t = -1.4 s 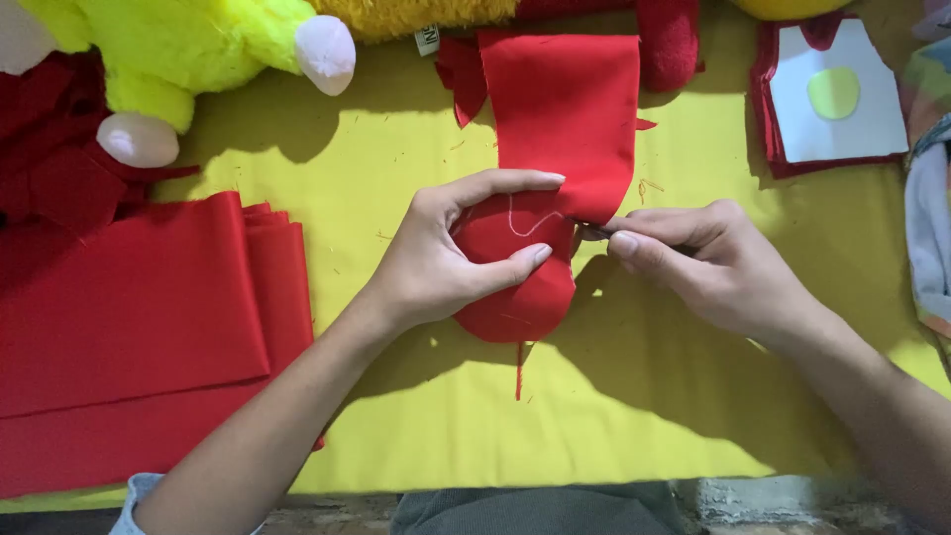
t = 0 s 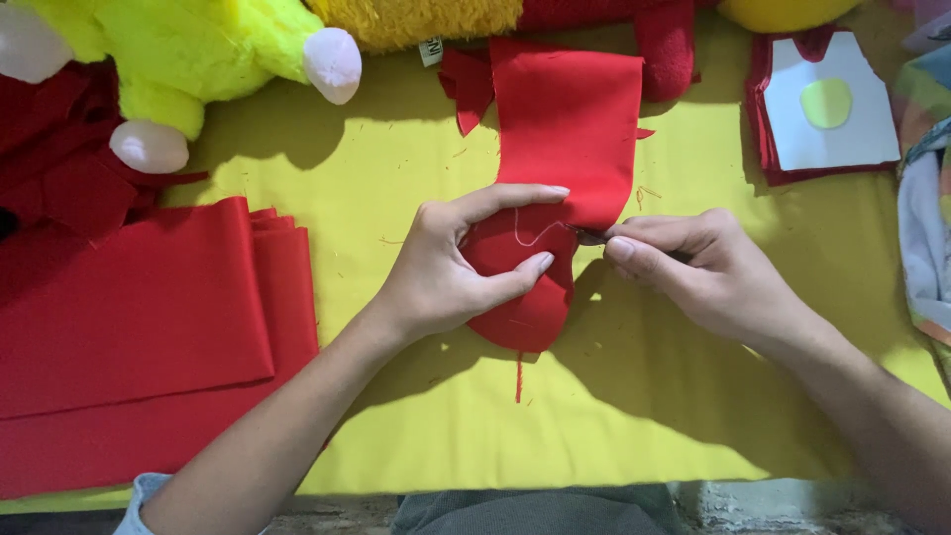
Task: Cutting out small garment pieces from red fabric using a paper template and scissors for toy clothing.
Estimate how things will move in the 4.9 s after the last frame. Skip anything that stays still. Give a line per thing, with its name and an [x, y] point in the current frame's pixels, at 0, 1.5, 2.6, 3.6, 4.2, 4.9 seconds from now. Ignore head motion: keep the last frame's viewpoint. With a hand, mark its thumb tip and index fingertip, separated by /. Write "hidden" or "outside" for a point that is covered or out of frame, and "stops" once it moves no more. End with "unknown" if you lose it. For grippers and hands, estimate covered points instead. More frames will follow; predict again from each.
thread snips: [594, 235] [597, 237] [596, 238] [599, 239] [610, 246] [603, 264]
left hand: [547, 259]/[562, 193] [575, 264]/[569, 195] [574, 264]/[567, 196] [575, 270]/[571, 198] [538, 242]/[548, 205] [533, 280]/[559, 243]
right hand: [609, 243]/[644, 289] [608, 247]/[640, 294] [607, 248]/[642, 293] [608, 249]/[639, 295] [624, 261]/[672, 308] [619, 279]/[594, 284]

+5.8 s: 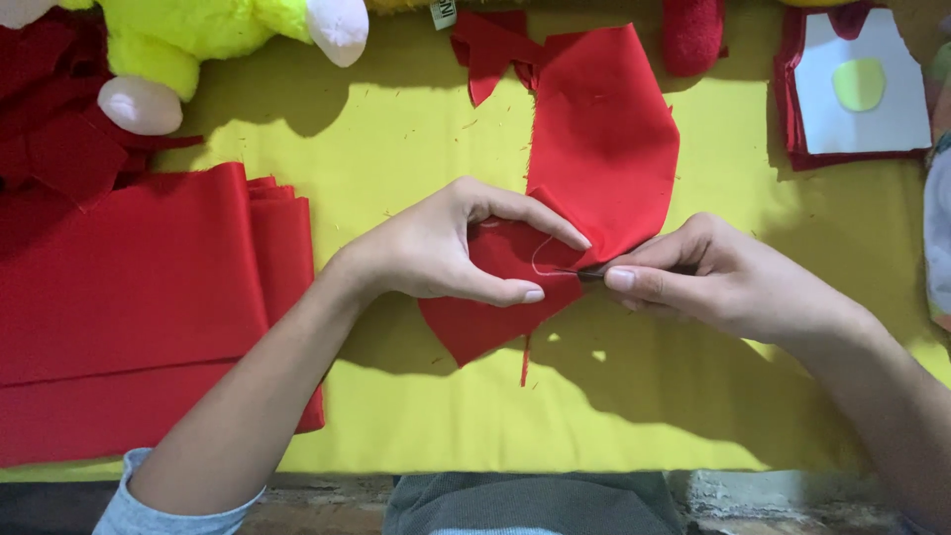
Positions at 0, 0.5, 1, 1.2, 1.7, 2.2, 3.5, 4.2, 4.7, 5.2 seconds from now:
red fabric piece with chalk outline: [576, 211] [574, 212] [571, 214] [571, 215] [570, 221] [570, 222] [572, 219] [572, 239] [568, 246] [573, 224]
thread snips: [594, 273] [593, 278] [591, 279] [589, 283] [585, 289] [582, 292] [591, 254] [588, 276] [585, 285] [585, 265]
left hand: [541, 292]/[581, 246] [538, 293]/[582, 249] [536, 296]/[580, 252] [531, 298]/[582, 257] [528, 303]/[585, 264] [529, 308]/[588, 265] [566, 278]/[596, 201] [567, 300]/[612, 233] [561, 308]/[611, 240] [566, 283]/[606, 202]
right hand: [608, 279]/[659, 324] [605, 285]/[676, 321] [602, 284]/[673, 323] [599, 292]/[670, 320] [595, 298]/[646, 341] [591, 303]/[628, 346] [607, 266]/[643, 313] [600, 285]/[621, 341] [597, 292]/[627, 347] [600, 272]/[629, 327]

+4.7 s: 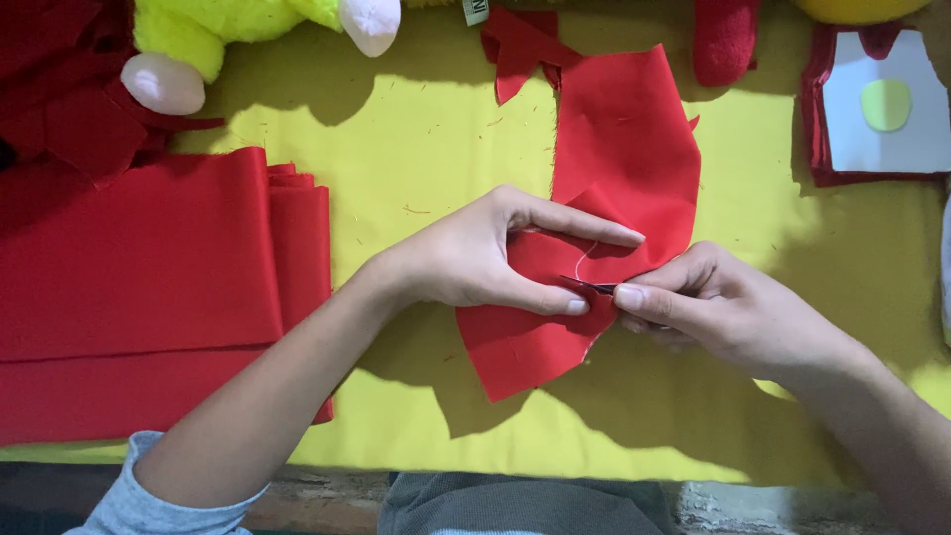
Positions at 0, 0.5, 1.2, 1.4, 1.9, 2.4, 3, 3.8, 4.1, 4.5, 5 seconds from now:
red fabric piece with chalk outline: [594, 248] [600, 226] [610, 203] [609, 201] [612, 201] [616, 195] [616, 185] [620, 193] stops
thread snips: [603, 288] [605, 269] [612, 242] [611, 243] [614, 239] [617, 232] [625, 221] [621, 227] stops
left hand: [584, 310]/[637, 244] [590, 285]/[634, 206] [600, 257]/[632, 158] [597, 258]/[630, 158] [610, 252]/[629, 147] [617, 253]/[630, 139] [598, 228]/[619, 127] [614, 250]/[624, 136] [622, 246]/[622, 123] stops
right hand: [616, 296]/[644, 353] [621, 276]/[647, 334] [633, 250]/[618, 299] [632, 252]/[611, 296] [636, 247]/[608, 282] [638, 244]/[639, 296] [644, 235]/[594, 238] [644, 244]/[595, 270] [646, 241]/[597, 261] [647, 241]/[599, 244] [650, 244]/[612, 290]

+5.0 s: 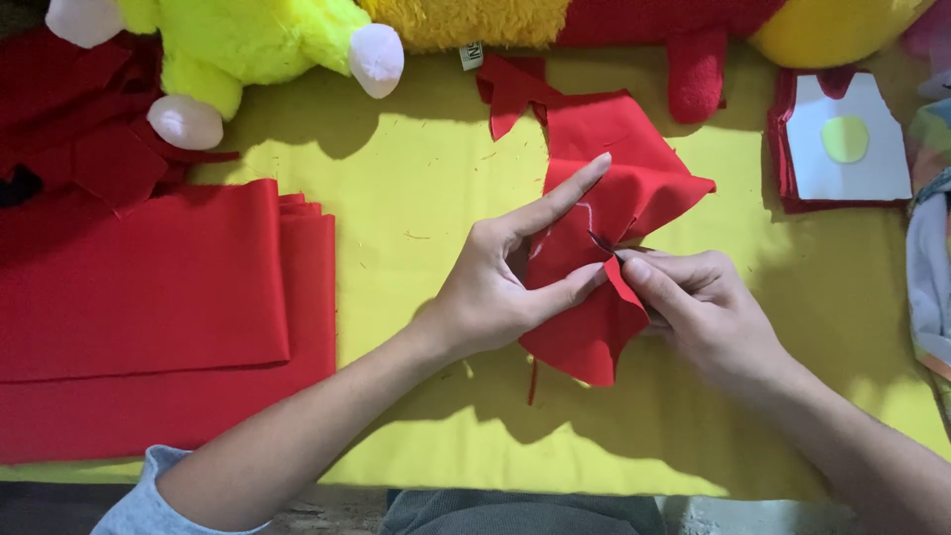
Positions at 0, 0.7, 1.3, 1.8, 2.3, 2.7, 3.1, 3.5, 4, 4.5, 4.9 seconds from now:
red fabric piece with chalk outline: [606, 218] [606, 213] [611, 199] [626, 215] [622, 221] [625, 226] [620, 226] [619, 225] [624, 224] [629, 224] [634, 226]
left hand: [601, 268]/[602, 160] [606, 259]/[595, 154] [594, 240]/[594, 155] [598, 244]/[586, 159] [604, 249]/[586, 166] [603, 258]/[590, 171] [596, 259]/[588, 170] [598, 258]/[586, 170] [600, 260]/[587, 168] [607, 266]/[590, 169] [612, 269]/[601, 173]
right hand: [631, 267]/[599, 310] [632, 261]/[591, 283] [637, 258]/[594, 264] [631, 294]/[623, 289] [617, 295]/[588, 247] [630, 255]/[609, 226] [634, 243]/[625, 232] [625, 251]/[618, 244] [618, 253]/[616, 252] [630, 252]/[630, 261] [642, 279]/[645, 300]

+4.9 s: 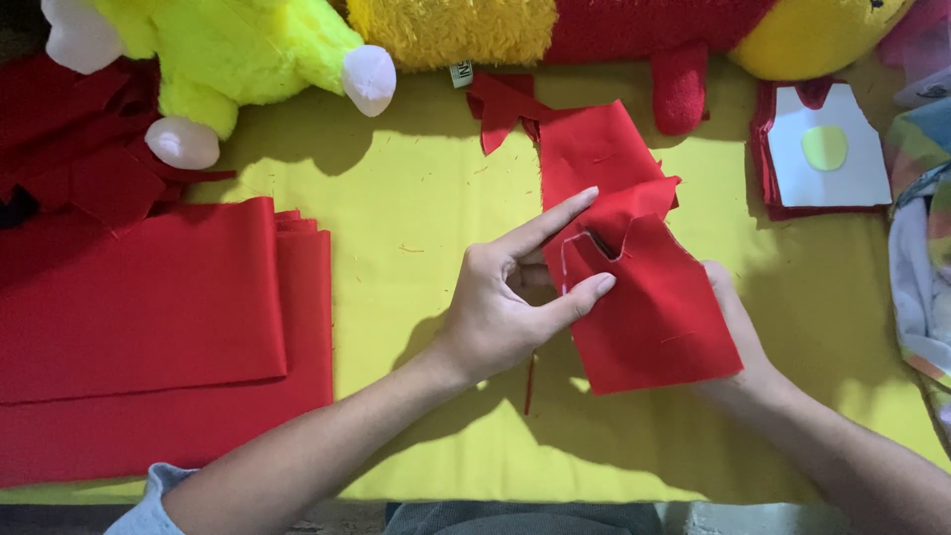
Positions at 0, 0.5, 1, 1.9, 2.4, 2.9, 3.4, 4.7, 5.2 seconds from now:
red fabric piece with chalk outline: [627, 242] [603, 222] [598, 246] [596, 249] [596, 250] [597, 253] [593, 248] [583, 236] [587, 249]
left hand: [607, 285]/[594, 192] [573, 251]/[578, 182] [565, 285]/[590, 229] [564, 303]/[595, 233] [566, 300]/[596, 231] [563, 304]/[596, 231] [563, 299]/[593, 224] [554, 277]/[583, 208] [562, 298]/[598, 230]
right hand: [637, 293]/[640, 313] [634, 266]/[601, 285] [623, 278]/[632, 339] [615, 285]/[629, 337] [617, 287]/[638, 338] [619, 291]/[631, 337] [618, 284]/[651, 336] [631, 271]/[656, 326] [616, 279]/[630, 332]

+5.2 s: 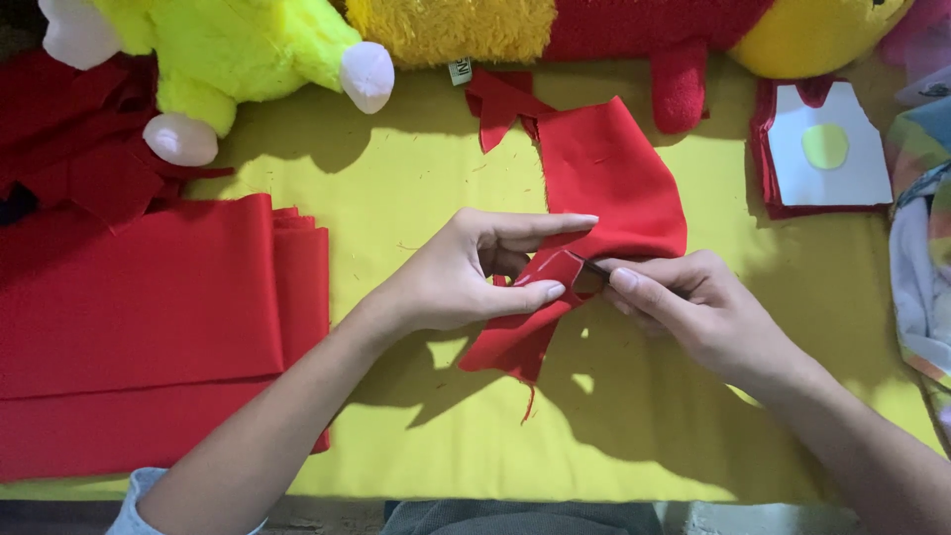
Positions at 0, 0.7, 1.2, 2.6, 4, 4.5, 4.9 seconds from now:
red fabric piece with chalk outline: [585, 242] [586, 243] [586, 243] [586, 251] [588, 180] [570, 163] [569, 154]
thread snips: [599, 270] [596, 273] [596, 271] [596, 273] [695, 195] [631, 179] [656, 203]
left hand: [560, 291]/[596, 224] [560, 294]/[597, 225] [565, 294]/[599, 222] [571, 302]/[609, 232] [452, 168]/[528, 128] [578, 189]/[478, 100] [585, 206]/[573, 166]
right hand: [615, 273]/[629, 326] [611, 280]/[569, 287] [613, 279]/[575, 288] [609, 281]/[630, 330] [661, 211]/[681, 245] [614, 197]/[608, 202] [624, 201]/[619, 187]

